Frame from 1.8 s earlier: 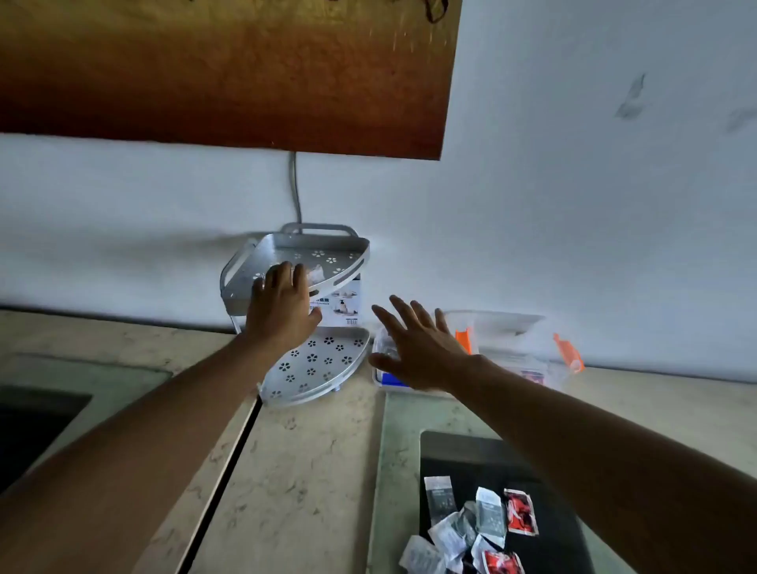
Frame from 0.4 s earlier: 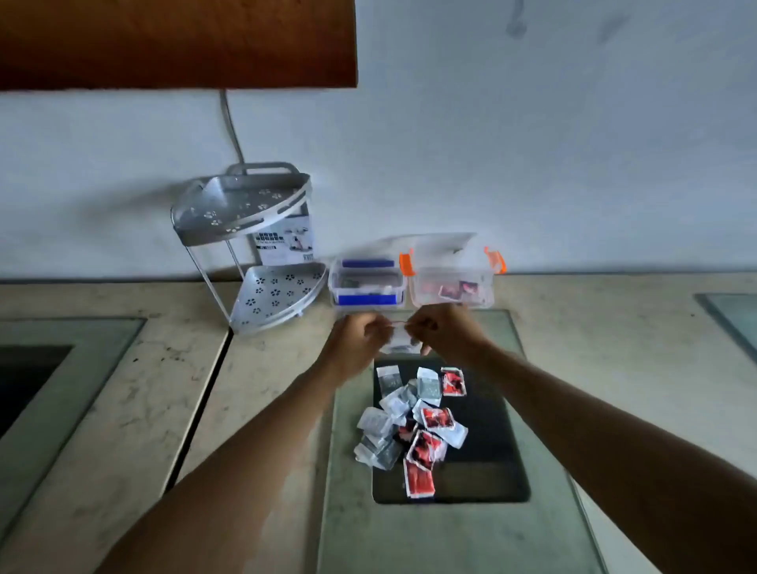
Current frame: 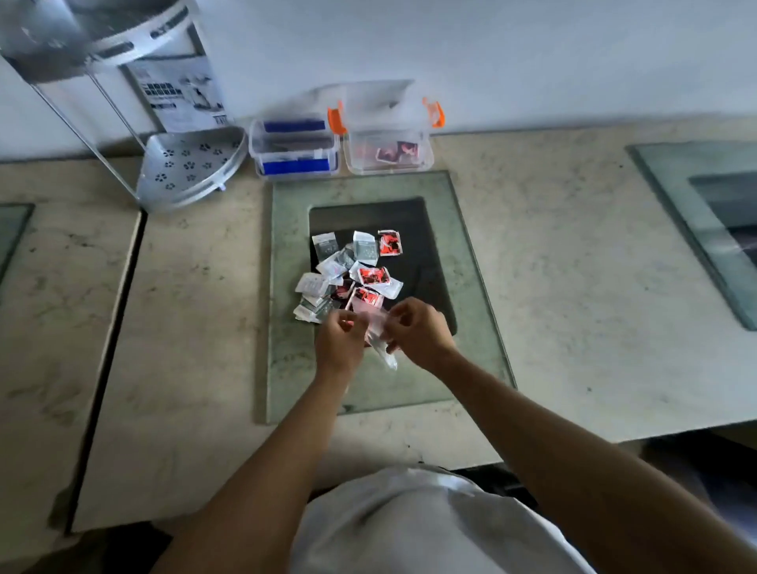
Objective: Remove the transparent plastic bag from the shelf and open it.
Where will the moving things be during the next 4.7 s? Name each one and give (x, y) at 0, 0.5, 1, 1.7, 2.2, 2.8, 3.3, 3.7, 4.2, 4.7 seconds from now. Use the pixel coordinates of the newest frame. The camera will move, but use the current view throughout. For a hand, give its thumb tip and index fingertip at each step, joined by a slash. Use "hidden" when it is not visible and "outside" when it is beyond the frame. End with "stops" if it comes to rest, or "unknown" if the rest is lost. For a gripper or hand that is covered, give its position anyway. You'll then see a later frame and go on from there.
transparent zip plastic bag: (378, 337) (385, 340) (388, 344) (378, 342) (383, 339) (385, 341) (389, 337) (398, 335) (400, 330) (364, 272)
small stack of dark green sachets: hidden hidden hidden hidden hidden (388, 340) (390, 337) (391, 340) (393, 344) (360, 294)
left hand: (369, 315)/(359, 322) (390, 343)/(389, 350) (391, 338)/(385, 352) (380, 346)/(381, 354) (378, 335)/(379, 347) (369, 331)/(355, 345) (361, 331)/(367, 340) (374, 352)/(392, 324) (376, 347)/(375, 341) (346, 299)/(343, 298)
right hand: (386, 324)/(391, 324) (394, 355)/(389, 354) (387, 357)/(394, 366) (385, 353)/(387, 356) (387, 345)/(385, 355) (409, 333)/(418, 346) (403, 330)/(414, 330) (416, 330)/(417, 318) (426, 309)/(428, 305) (375, 297)/(372, 305)

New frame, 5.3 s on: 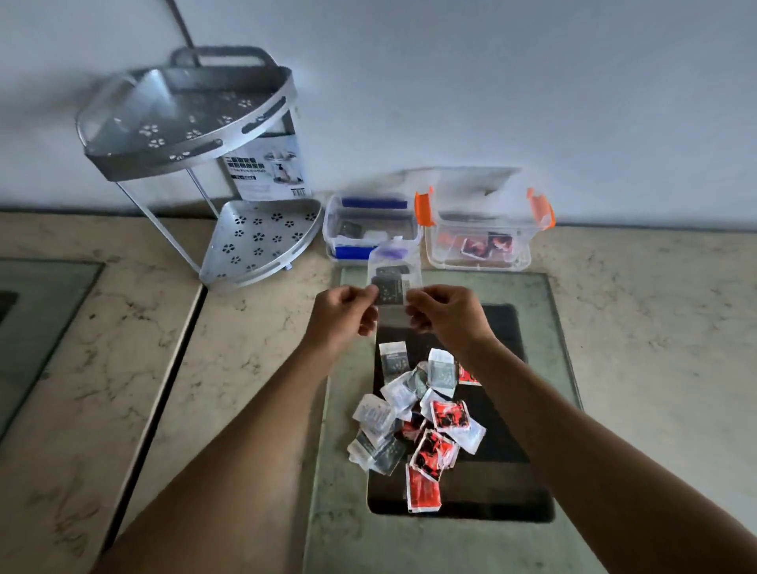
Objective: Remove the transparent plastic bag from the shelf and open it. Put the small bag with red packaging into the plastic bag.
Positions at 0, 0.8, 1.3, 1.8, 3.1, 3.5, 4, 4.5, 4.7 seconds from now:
transparent zip plastic bag: (394, 275) (375, 218) (378, 203) (394, 297) (457, 562) (460, 552) outside outside (454, 573)
small stack of dark green sachets: (390, 285) hidden hidden (364, 230) stops
left hand: (372, 285)/(373, 298) (361, 199)/(357, 214) (357, 213)/(361, 219) (379, 270)/(375, 278) (427, 536)/(426, 532) (436, 528)/(435, 523) (449, 547)/(440, 529) (451, 553)/(444, 542) (445, 536)/(444, 531)
right hand: (408, 288)/(406, 299) (397, 197)/(392, 215) (399, 210)/(395, 217) (421, 334)/(423, 330) (485, 534)/(486, 537) (484, 530)/(486, 531) (473, 532)/(473, 529) (467, 540)/(467, 536) (463, 530)/(464, 531)

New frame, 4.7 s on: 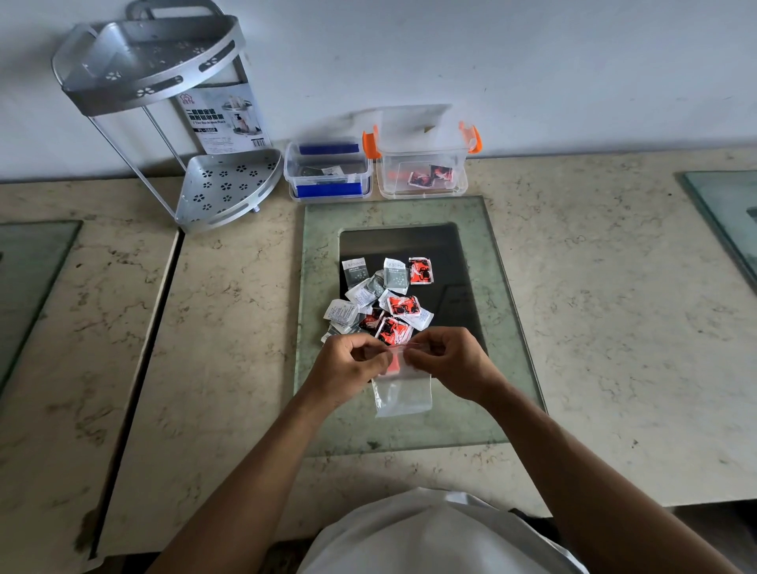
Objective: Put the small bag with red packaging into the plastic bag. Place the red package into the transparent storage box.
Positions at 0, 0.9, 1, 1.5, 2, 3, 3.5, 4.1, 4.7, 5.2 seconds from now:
transparent zip plastic bag: (401, 382) (413, 379) (410, 382) (408, 364) (384, 362) (361, 337) (529, 395) (597, 437) (575, 435) (575, 435)
left hand: (393, 358)/(392, 355) (387, 352)/(386, 350) (383, 350)/(382, 347) (385, 350)/(383, 332) (377, 349)/(377, 343) (348, 320)/(348, 322) (490, 392)/(496, 393) (548, 435)/(556, 435) (447, 386)/(448, 384) (375, 361)/(367, 364)
right hand: (406, 355)/(407, 356) (407, 350)/(409, 351) (405, 350)/(407, 349) (417, 345)/(419, 345) (395, 342)/(397, 340) (379, 320)/(377, 309) (559, 391)/(549, 379) (604, 429)/(605, 411) (477, 363)/(471, 360) (396, 336)/(394, 321)

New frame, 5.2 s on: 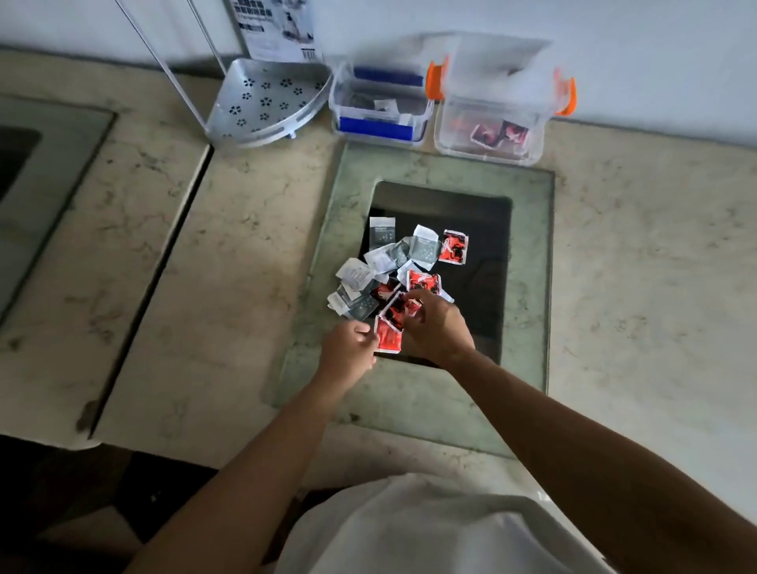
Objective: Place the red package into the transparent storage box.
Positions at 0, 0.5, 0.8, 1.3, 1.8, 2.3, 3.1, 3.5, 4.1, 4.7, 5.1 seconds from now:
bunch of red sachets: (399, 312) (404, 317) (405, 311) (412, 323) (415, 322) (405, 314) (413, 321) (399, 319) (370, 323) (425, 296) (411, 293)
left hand: (377, 336)/(368, 335) (386, 332)/(374, 333) (384, 333)/(375, 328) (390, 342)/(391, 324) (394, 353)/(396, 325) (394, 324)/(392, 297) (397, 325)/(391, 312) (400, 300)/(404, 305) (370, 310)/(375, 303) (430, 274)/(429, 271) (411, 273)/(413, 270)
right hand: (405, 316)/(407, 299) (414, 304)/(426, 296) (431, 295)/(435, 273) (426, 321)/(421, 301) (433, 311)/(428, 288) (416, 315)/(435, 289) (436, 296)/(431, 301) (400, 300)/(399, 315) (397, 298)/(411, 296) (457, 261)/(456, 253) (454, 259)/(468, 247)

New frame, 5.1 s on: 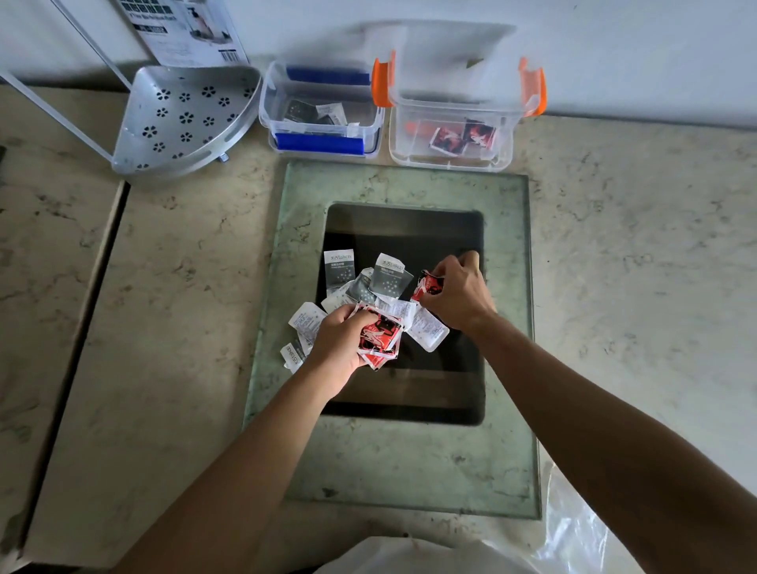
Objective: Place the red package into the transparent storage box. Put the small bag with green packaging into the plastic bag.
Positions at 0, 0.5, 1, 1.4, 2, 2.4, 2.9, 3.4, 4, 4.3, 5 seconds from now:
bunch of red sachets: (378, 337) (395, 325) (439, 168) (460, 57) (447, 108) (451, 125) stops
bunch of green and white sachets: (342, 295) (342, 295) (342, 295) (342, 295) (342, 295) (342, 295) (342, 295) (352, 300) (382, 347) (362, 326) (358, 306)
left hand: (375, 320)/(378, 315) (385, 299)/(391, 303) (441, 154)/(436, 143) (459, 42)/(457, 50) (429, 75)/(437, 87) (430, 89)/(441, 92) (371, 338)/(383, 335) (369, 329)/(371, 314) (382, 334)/(392, 331) (357, 338)/(362, 313) (342, 305)/(347, 306)
right hand: (423, 293)/(438, 276) (402, 319)/(411, 307) (457, 151)/(456, 145) (476, 49)/(471, 59) (477, 85)/(477, 91) (469, 128)/(456, 132) (427, 330)/(423, 318) (402, 326)/(418, 309) (388, 353)/(383, 343) (390, 289)/(394, 262) (389, 299)/(401, 279)

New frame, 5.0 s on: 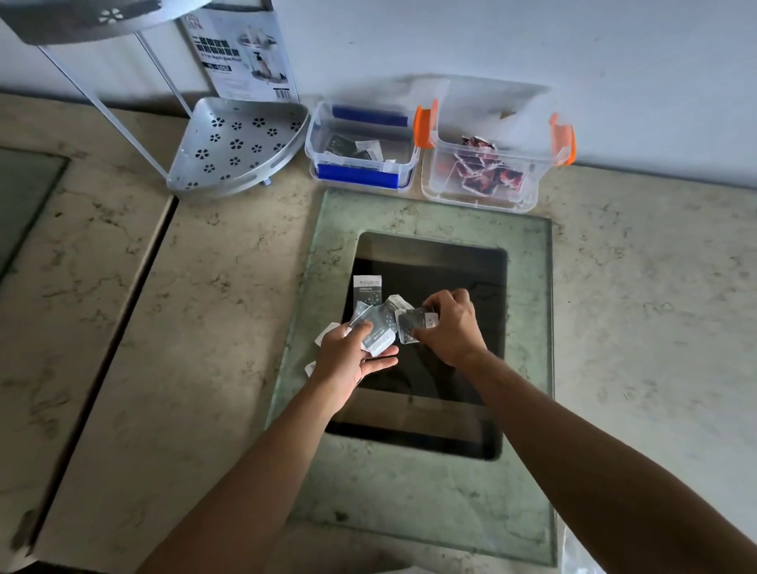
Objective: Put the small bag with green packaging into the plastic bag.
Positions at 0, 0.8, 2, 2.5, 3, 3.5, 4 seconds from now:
bunch of green and white sachets: (378, 330) (353, 334) (327, 339) (310, 375) (305, 385) (317, 383) (298, 385)
left hand: (369, 328)/(374, 329) (343, 325)/(343, 326) (304, 323)/(317, 333) (294, 393)/(293, 378) (274, 405)/(284, 395) (296, 390)/(302, 386) (275, 388)/(278, 382)
right hand: (414, 327)/(426, 308) (394, 313)/(404, 302) (326, 332)/(325, 316) (336, 367)/(351, 359) (335, 378)/(352, 378) (314, 382)/(314, 409) (326, 360)/(350, 354)

